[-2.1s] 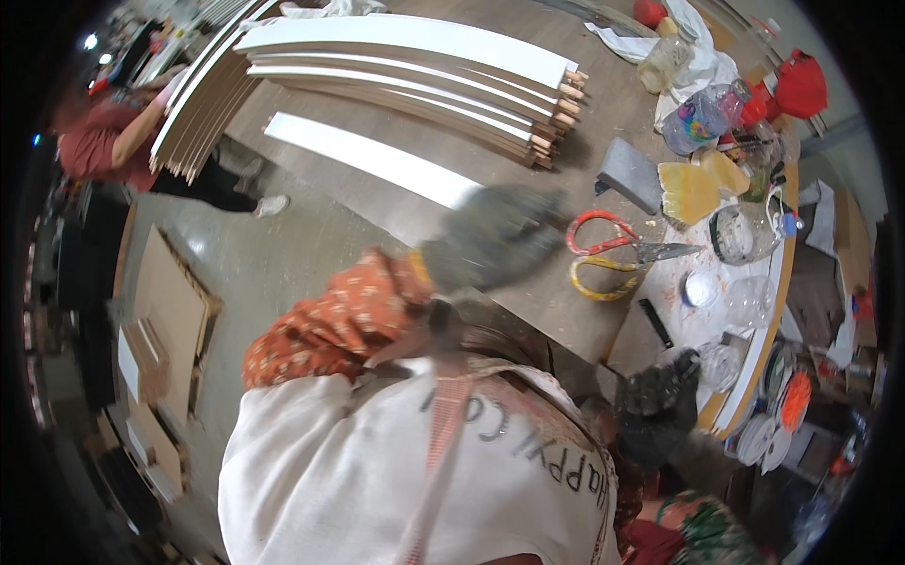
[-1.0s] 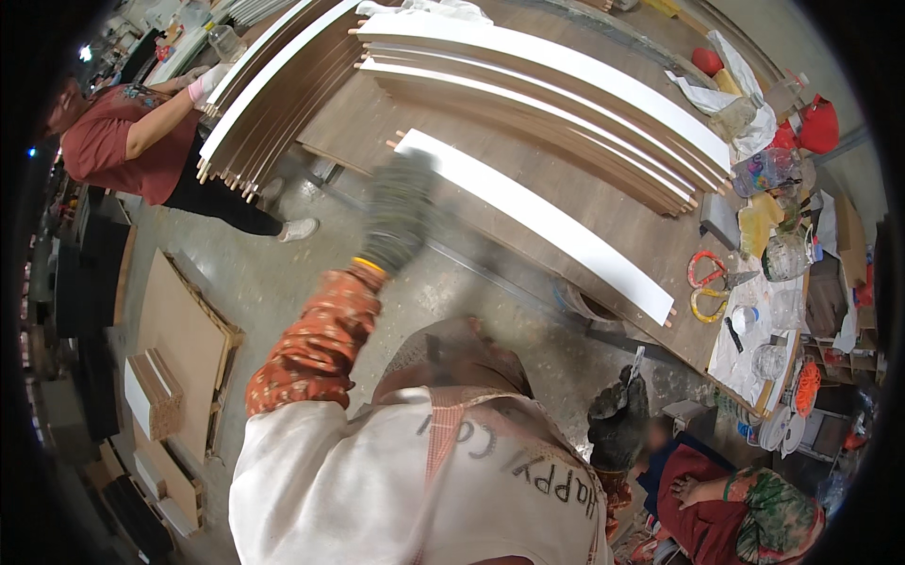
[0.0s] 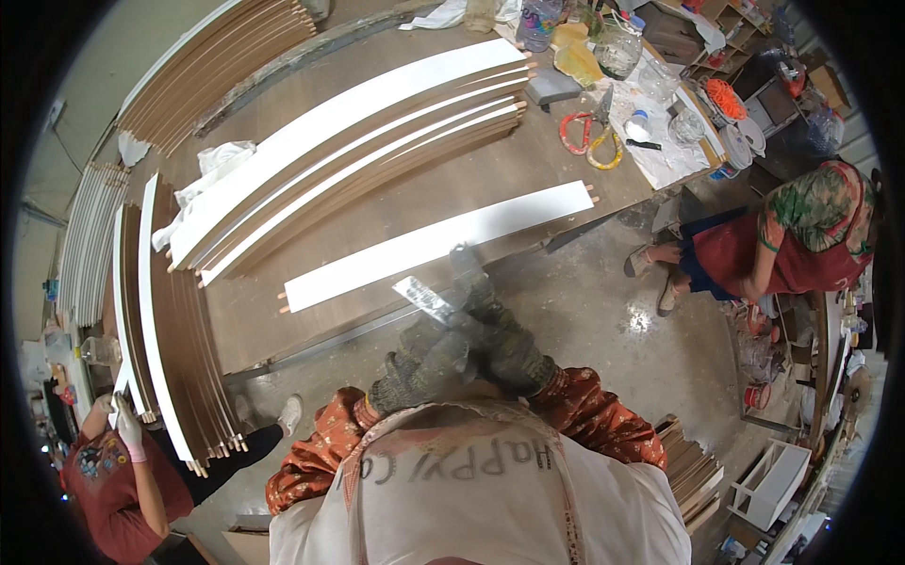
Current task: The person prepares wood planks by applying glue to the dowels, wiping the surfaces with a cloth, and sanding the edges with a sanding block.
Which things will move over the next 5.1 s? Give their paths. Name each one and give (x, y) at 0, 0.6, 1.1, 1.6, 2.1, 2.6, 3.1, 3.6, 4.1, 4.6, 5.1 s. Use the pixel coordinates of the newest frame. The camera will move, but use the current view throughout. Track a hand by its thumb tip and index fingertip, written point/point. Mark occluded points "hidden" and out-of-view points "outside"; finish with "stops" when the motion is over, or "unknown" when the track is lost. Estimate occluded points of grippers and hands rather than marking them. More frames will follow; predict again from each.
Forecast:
white plank with dowels: (438, 240) (446, 244) (429, 249) (443, 251) (461, 238) (445, 240) (443, 240) (448, 236) (371, 254) (362, 242) (369, 237)
grey sanding block: (553, 86) (544, 87) (597, 37) (475, 225) (496, 228) (566, 189) (564, 181) (455, 205) (342, 317) (325, 310) (339, 322)
small silver scraper blade: (426, 299) (376, 245) (375, 252) (313, 275) (321, 268) (330, 255) (331, 253) (393, 213) (465, 171) (477, 164) (465, 164)
left hand: (461, 356)/(463, 325) (384, 263)/(378, 237) (383, 261)/(364, 239) (332, 282)/(315, 265) (336, 276)/(327, 263) (344, 274)/(330, 263) (344, 276)/(331, 259) (406, 254)/(405, 254) (448, 228)/(445, 230) (460, 223)/(453, 223) (444, 222)/(435, 221)
right hand: (456, 335)/(444, 297) (560, 109)/(540, 78) (605, 53)/(597, 38) (497, 242)/(483, 197) (506, 239)/(512, 201) (550, 210)/(542, 188) (562, 201)/(552, 170) (486, 215)/(447, 188) (375, 320)/(325, 290) (359, 315)/(310, 289) (355, 328)/(310, 302)

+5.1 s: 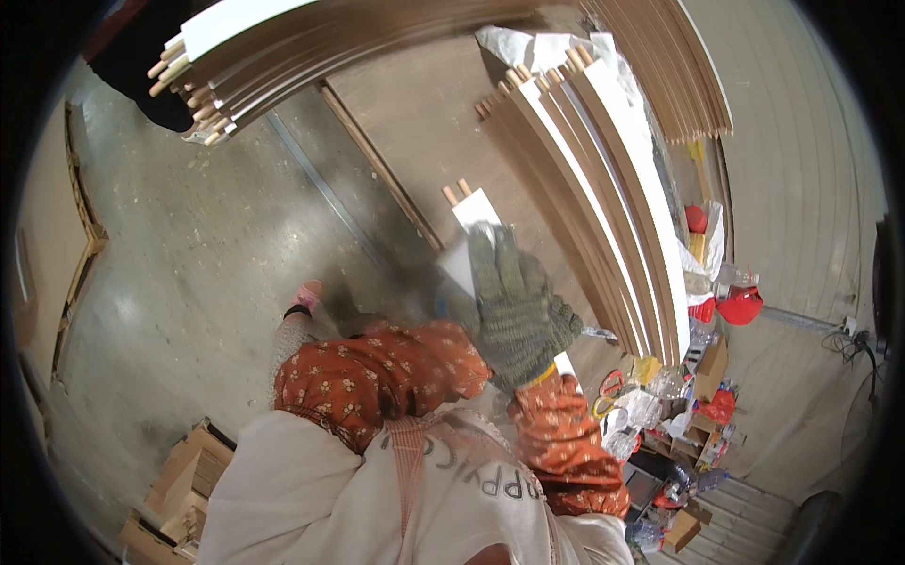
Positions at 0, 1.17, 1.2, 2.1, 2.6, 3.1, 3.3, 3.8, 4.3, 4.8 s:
white plank with dowels: (481, 219) (487, 279) (473, 273) (469, 275) (469, 275) (497, 332) (519, 333) (519, 348) (527, 338) (558, 351)
grey sanding block: (462, 264) (404, 185) (368, 201) (622, 382) stops
small silver scraper blade: (600, 333) (583, 340) (581, 327) (554, 331) (548, 392) (540, 437) (555, 440) (564, 415) (598, 343) (596, 368)
left hand: (540, 319)/(538, 308) (526, 342)/(532, 325) (526, 343)/(532, 326) (501, 356)/(536, 349) (506, 388)/(538, 365) (496, 360)/(534, 335) (519, 394)/(522, 359) (494, 401)/(508, 361) (480, 346)/(519, 302) (547, 408)/(572, 377)
right hand: (448, 275)/(474, 217) (382, 205)/(420, 155) (375, 223)/(416, 164) (556, 397)/(583, 382) (507, 401)/(532, 380) (506, 442)/(530, 434) (524, 448)/(548, 443) (536, 433)/(556, 418) (579, 358)/(582, 339) (571, 386)/(580, 370)

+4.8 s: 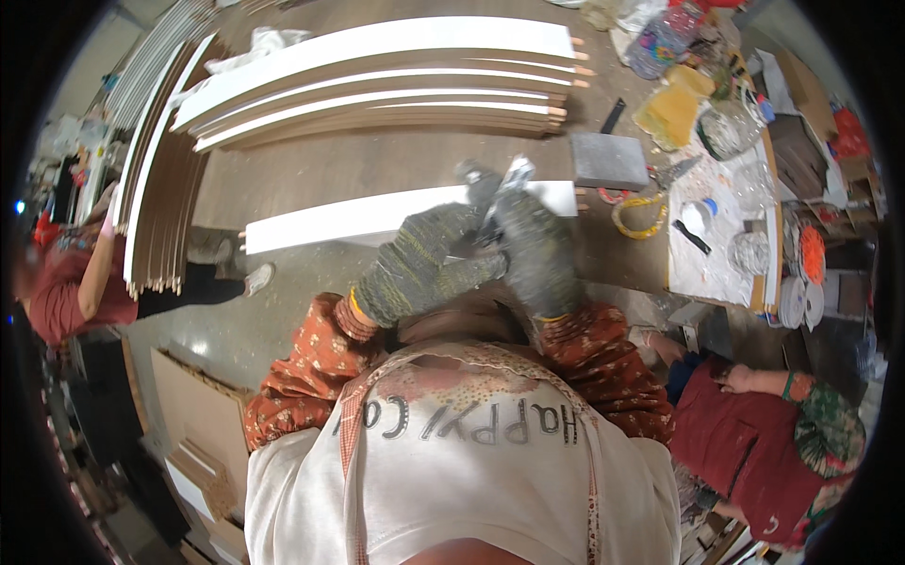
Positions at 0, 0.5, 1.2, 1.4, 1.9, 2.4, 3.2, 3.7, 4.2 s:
white plank with dowels: (403, 210) (426, 208) (405, 203) (394, 205) (371, 205) (371, 204) (390, 204) (401, 199) (385, 199)
grey sanding block: (609, 161) (600, 161) (364, 233) (521, 215) (512, 200) (515, 206) (415, 198) (465, 213) (501, 197)
small silver scraper blade: (515, 177) (244, 201) (262, 183) (262, 185) (263, 169) (262, 169) (248, 175) (245, 174) (244, 233)
left hand: (481, 270)/(481, 214) (266, 215)/(270, 200) (272, 201)/(275, 188) (271, 197)/(276, 186) (268, 188)/(277, 184) (268, 187)/(273, 179) (262, 189)/(265, 173) (259, 186)/(262, 174) (255, 244)/(251, 221)
right hand: (506, 222)/(487, 199) (602, 189)/(603, 127) (382, 259)/(390, 202) (478, 224)/(513, 209) (465, 211)/(478, 178) (475, 210)/(489, 182) (417, 207)/(439, 183) (463, 226)/(478, 198) (484, 217)/(499, 163)

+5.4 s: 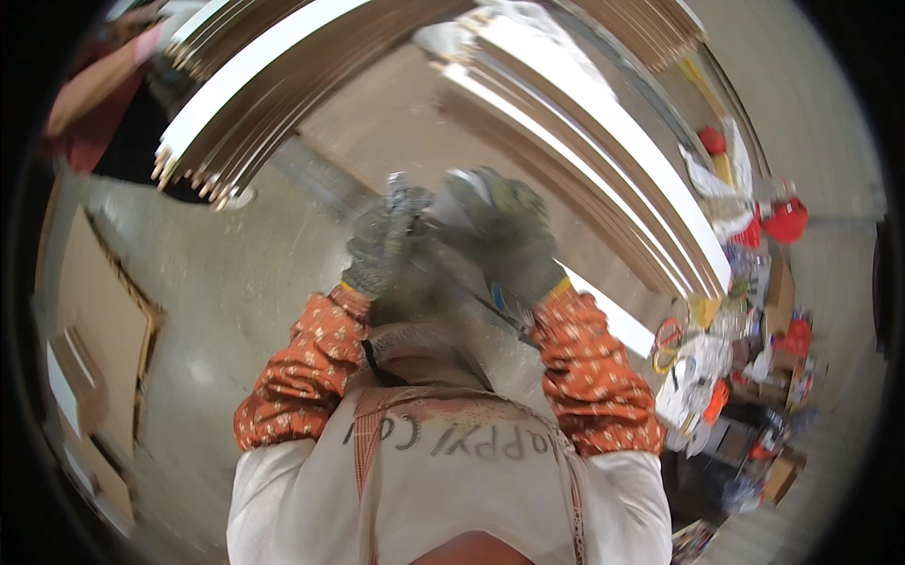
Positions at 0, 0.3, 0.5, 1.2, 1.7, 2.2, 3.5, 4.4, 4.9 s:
white plank with dowels: (573, 287) (523, 259) (540, 273) (542, 264) (542, 264) (524, 291) outside outside outside
grey sanding block: (460, 205) (529, 238) (436, 221) (661, 300) (671, 317) stops
small silver scraper blade: (397, 192) (373, 185) (372, 180) (369, 160) (605, 326) (643, 361) (573, 260) (607, 279) (665, 387)
left hand: (410, 212)/(418, 194) (394, 199)/(412, 196) (391, 207)/(398, 193) (391, 200)/(401, 185) (562, 346)/(567, 329) (489, 292)/(526, 262) (279, 71)/(267, 11) (410, 98)/(476, 57) (491, 118)/(531, 92)
right hand: (448, 241)/(461, 179) (499, 261)/(516, 212) (429, 262)/(442, 209) (656, 293)/(691, 284) (576, 337)/(581, 320) (620, 364)/(619, 351) (550, 263)/(537, 252) (586, 281)/(582, 262) (655, 386)/(661, 382)

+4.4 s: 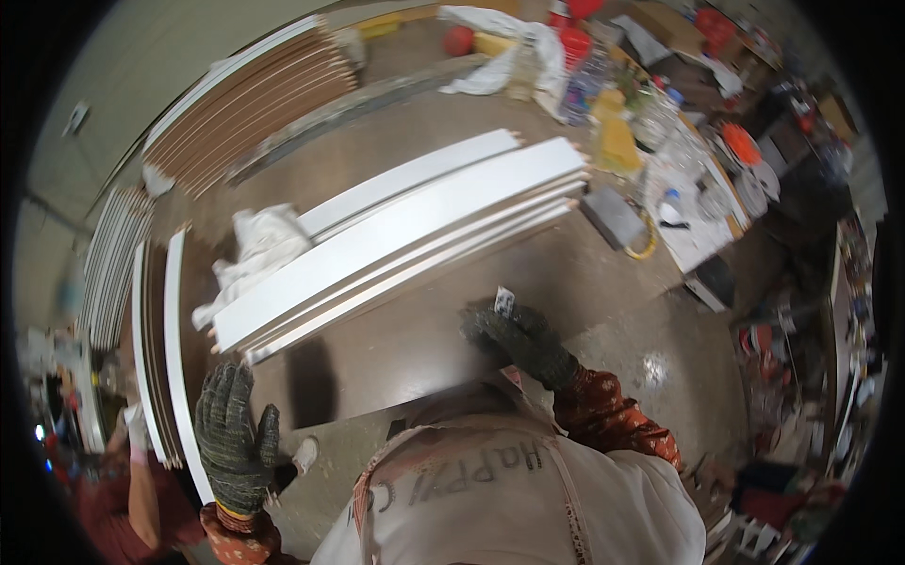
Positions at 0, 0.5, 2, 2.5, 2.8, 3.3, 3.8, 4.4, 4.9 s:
grey sanding block: (612, 218) (612, 218) hidden hidden hidden hidden hidden (587, 203) (563, 154)
small silver scraper blade: (505, 302) (687, 248) hidden hidden hidden (669, 239) stops
white cloth: (259, 247) (259, 247) (259, 247) (250, 244) (247, 146) (410, 195) (430, 170) (346, 187) (346, 187)
left hand: (258, 412)/(237, 371) (292, 363)/(278, 329) (260, 350)/(210, 312) (284, 326)/(232, 293) (293, 326)/(240, 282) (294, 323)/(261, 282) (388, 233)/(327, 162) (366, 213)/(328, 132) (419, 262)/(385, 201)
right hand: (490, 328)/(474, 317) (675, 263)/(678, 251) (462, 229)/(447, 158) (263, 263)/(255, 229) (299, 112)/(285, 83) (520, 194)/(518, 165) (450, 144)/(439, 91) (587, 210)/(597, 181) (529, 191)/(530, 146)

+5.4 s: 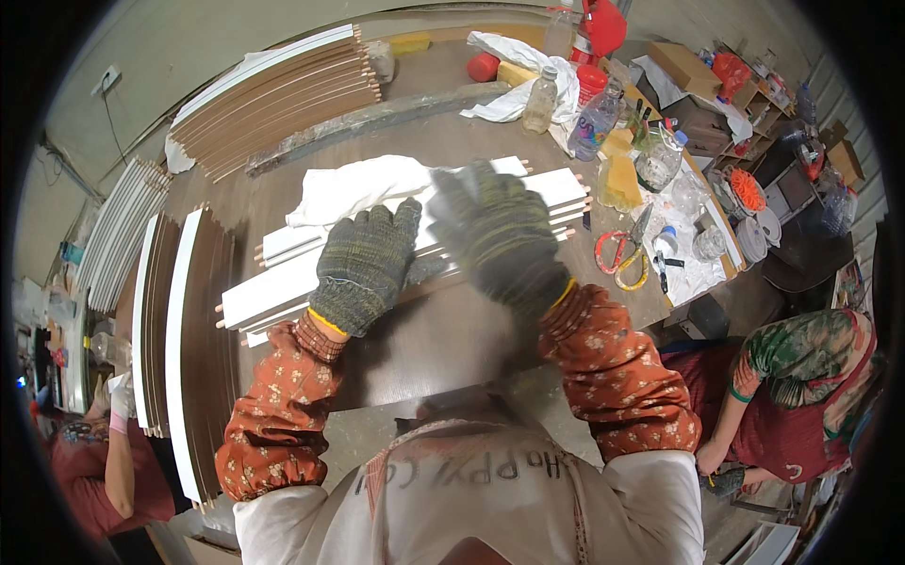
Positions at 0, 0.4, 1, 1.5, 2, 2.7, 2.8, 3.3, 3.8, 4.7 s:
grey sanding block: (455, 198) (446, 199) (610, 212) (625, 227) (542, 289) stops
small silver scraper blade: (662, 274) (662, 274) (662, 274) (662, 274) (662, 274) (662, 274) (662, 274) (661, 263) (584, 238) (566, 221)
left hand: (432, 265)/(402, 206) (417, 256)/(402, 208) (427, 260)/(398, 199) (423, 259)/(395, 202) (513, 221)/(499, 159) (502, 207)/(493, 183) (519, 211)/(490, 181) (525, 220)/(484, 175) (526, 234)/(495, 179) (530, 237)/(497, 181)
right hand: (465, 208)/(473, 178) (450, 216)/(451, 185) (599, 222)/(603, 189) (607, 238)/(615, 207) (534, 311)/(541, 277) (644, 263)/(642, 250) (663, 266)/(664, 261) (665, 269)/(665, 277) (588, 275)/(604, 242) (589, 247)/(588, 234)

